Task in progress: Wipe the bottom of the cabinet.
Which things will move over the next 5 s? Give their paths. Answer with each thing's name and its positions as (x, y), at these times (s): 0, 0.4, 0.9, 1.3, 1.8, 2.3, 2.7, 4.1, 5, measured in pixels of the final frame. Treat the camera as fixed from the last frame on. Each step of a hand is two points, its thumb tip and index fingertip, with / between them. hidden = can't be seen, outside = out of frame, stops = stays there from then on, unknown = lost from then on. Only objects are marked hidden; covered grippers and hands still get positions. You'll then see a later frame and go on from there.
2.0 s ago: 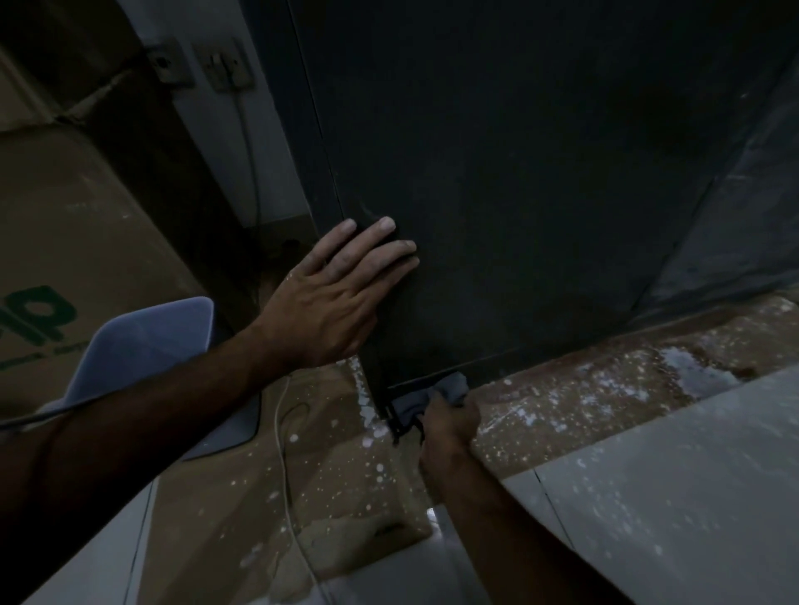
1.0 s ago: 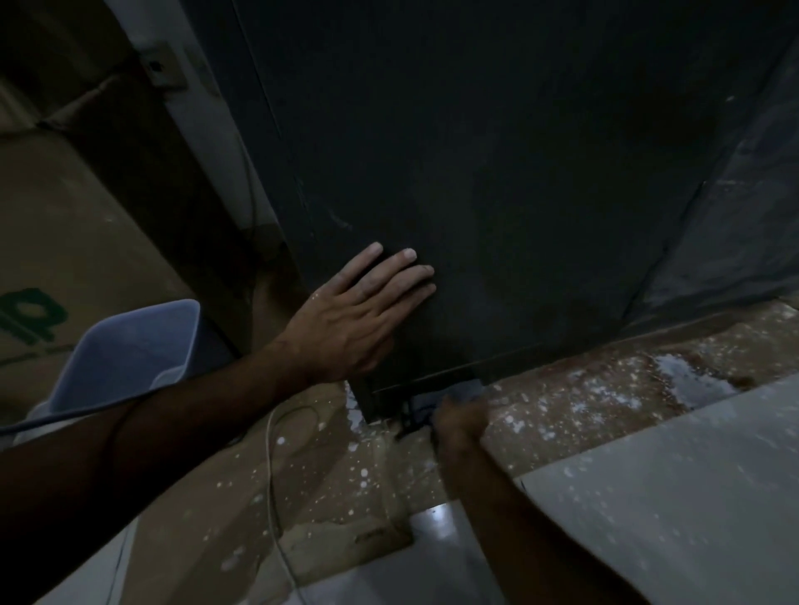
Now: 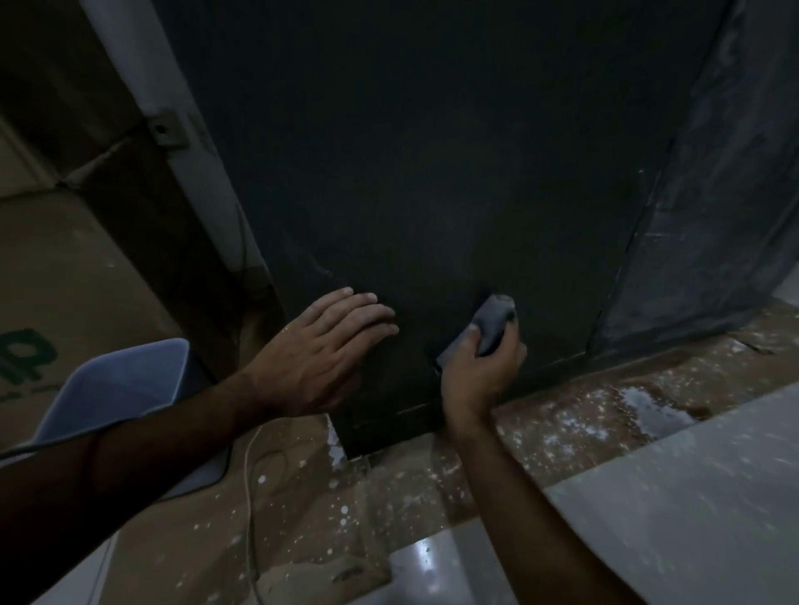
gray-blue cleaning cloth: (481, 332) (416, 221) (360, 241) (417, 304) (527, 270) outside outside hidden hidden
left hand: (364, 359)/(386, 316) (320, 338)/(322, 293) (284, 274)/(280, 232) (323, 300)/(343, 257) (459, 261)/(475, 221) outside outside outside unknown
right hand: (478, 329)/(499, 319) (413, 256)/(426, 218) (368, 262)/(361, 230) (424, 317)/(417, 290) (529, 292)/(527, 262) outside outside unknown

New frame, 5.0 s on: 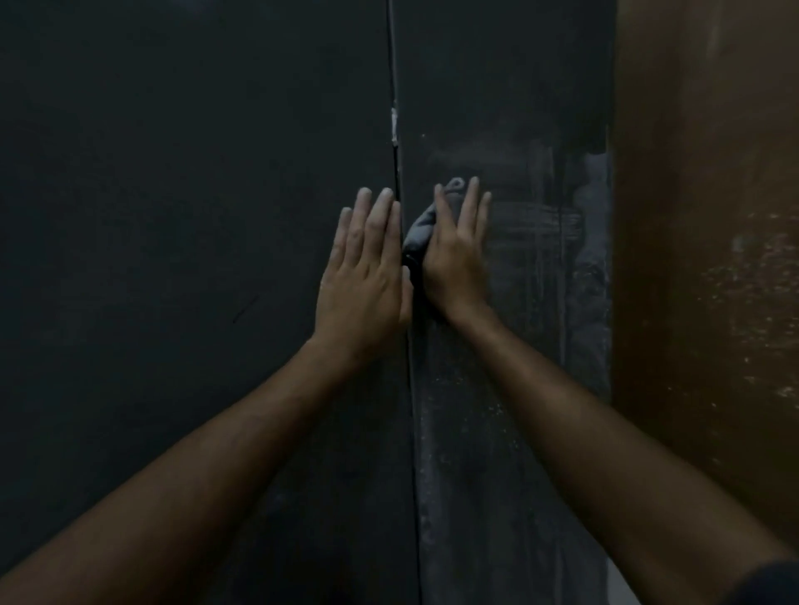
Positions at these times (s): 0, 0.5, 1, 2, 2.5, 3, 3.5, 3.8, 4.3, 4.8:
gray-blue cleaning cloth: (434, 222) (463, 181) (503, 144) (533, 142) (534, 148) (543, 165) (570, 171) (564, 202) (590, 216) (587, 231)
left hand: (403, 266)/(386, 201) (400, 276)/(391, 238) (405, 273)/(395, 253) (409, 278)/(397, 258) (403, 283)/(398, 260) (403, 283)/(398, 260) (405, 283)/(397, 262) (412, 284)/(401, 268) stops
right hand: (431, 226)/(444, 183) (458, 168)/(477, 140) (496, 127)/(519, 112) (541, 112)/(561, 108) (540, 119)/(559, 112) (550, 138)/(566, 128) (588, 148)/(592, 159) (566, 192)/(574, 181) (601, 201)/(607, 199) (610, 216)/(606, 222)

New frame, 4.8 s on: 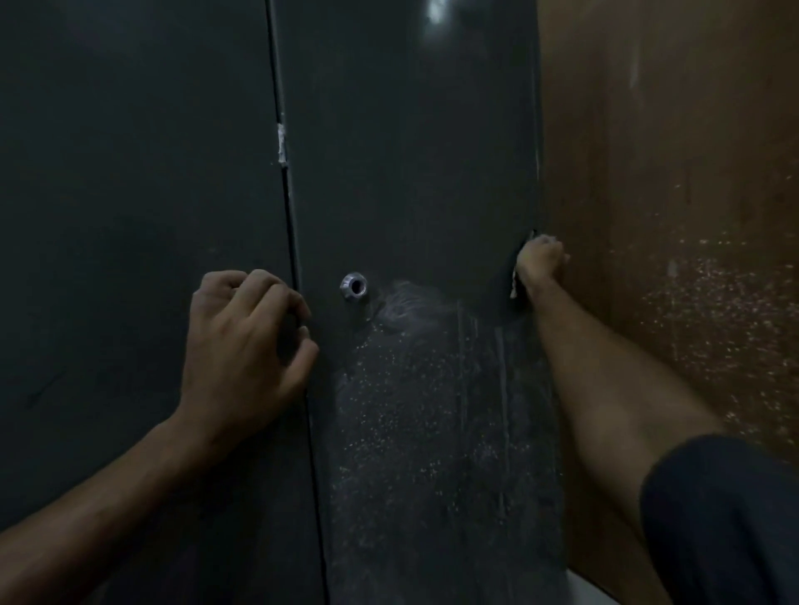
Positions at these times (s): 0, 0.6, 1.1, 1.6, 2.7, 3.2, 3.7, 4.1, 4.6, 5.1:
gray-blue cleaning cloth: (526, 257) (468, 303) (370, 362) (401, 362) (402, 363) (414, 357) (480, 343) (494, 345) (517, 389) (537, 397)
left hand: (303, 330)/(296, 318) (301, 331)/(296, 316) (302, 327)/(296, 319) (286, 316)/(294, 316) (291, 311)/(291, 318) (292, 314)/(291, 323) (309, 315)/(290, 321) (315, 320)/(290, 323) (317, 339)/(289, 338) (317, 337)/(290, 341)
right hand: (547, 241)/(544, 246) (467, 298)/(486, 269) (363, 374)/(378, 328) (399, 362)/(420, 327) (399, 366)/(429, 334) (411, 363)/(434, 324) (478, 342)/(497, 316) (493, 345)/(512, 324) (522, 381)/(540, 365) (556, 382)/(560, 380)

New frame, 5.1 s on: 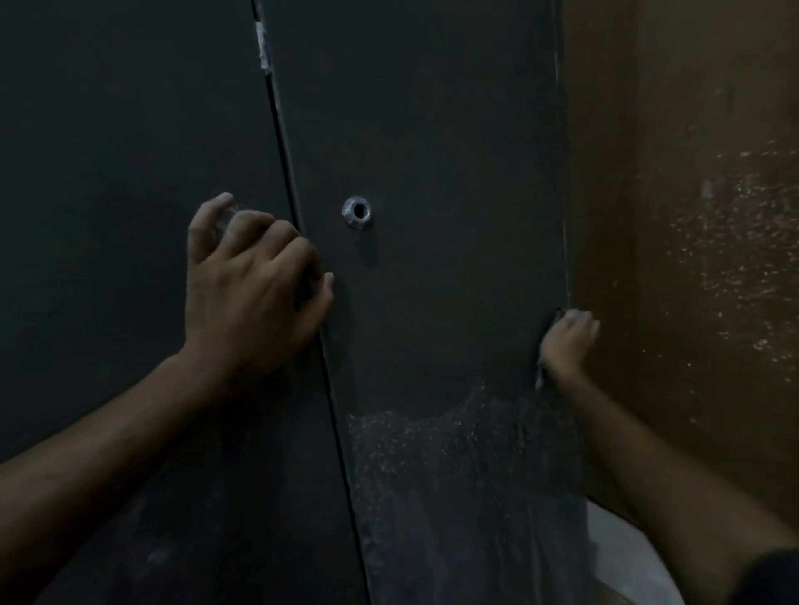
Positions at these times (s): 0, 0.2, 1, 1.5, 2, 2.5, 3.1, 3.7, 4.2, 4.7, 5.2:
gray-blue cleaning cloth: (557, 332) (518, 333) (497, 359) (434, 418) (428, 394) (356, 429) (104, 594) (378, 453) (440, 491) (477, 435) (466, 447)
left hand: (323, 263)/(295, 271) (324, 264)/(294, 270) (326, 262)/(295, 269) (320, 266)/(292, 273) (318, 274)/(294, 276) (319, 274)/(295, 273) (317, 283)/(286, 280) (313, 291)/(275, 287) (317, 291)/(278, 283) (324, 295)/(280, 285) (384, 415)/(377, 378)
right hand: (577, 315)/(582, 313) (524, 326)/(548, 309) (506, 354)/(533, 341) (436, 418)/(468, 397) (448, 393)/(481, 403) (349, 430)/(396, 399) outside/(100, 543) (372, 463)/(416, 432) (440, 485)/(472, 470) (487, 426)/(513, 427) (465, 439)/(495, 420)

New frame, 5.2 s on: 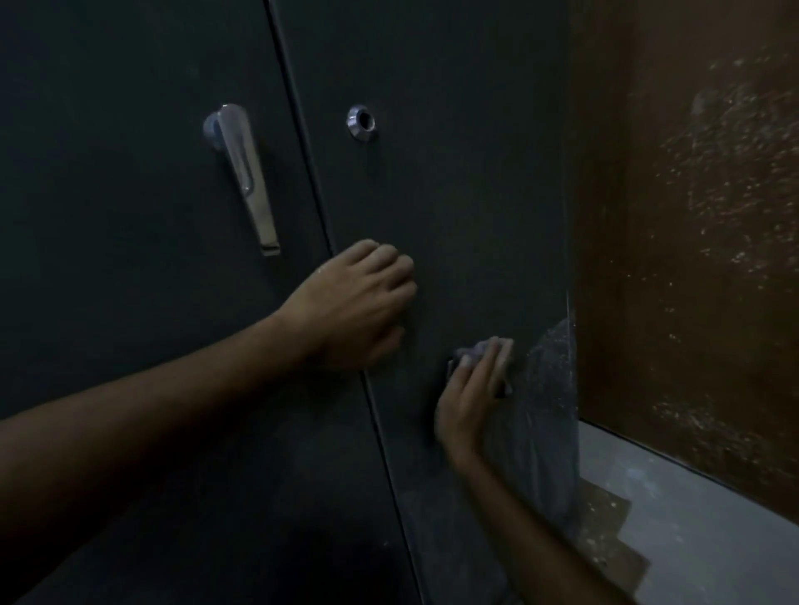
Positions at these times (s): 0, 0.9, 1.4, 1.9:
gray-blue cleaning cloth: (473, 363) (526, 362) (562, 338) (562, 343)
left hand: (399, 330)/(389, 298) (442, 330)/(442, 284) (440, 329)/(437, 298) (445, 331)/(439, 299)
right hand: (473, 354)/(499, 337) (521, 363)/(542, 339) (568, 327)/(580, 317) (573, 336)/(583, 337)

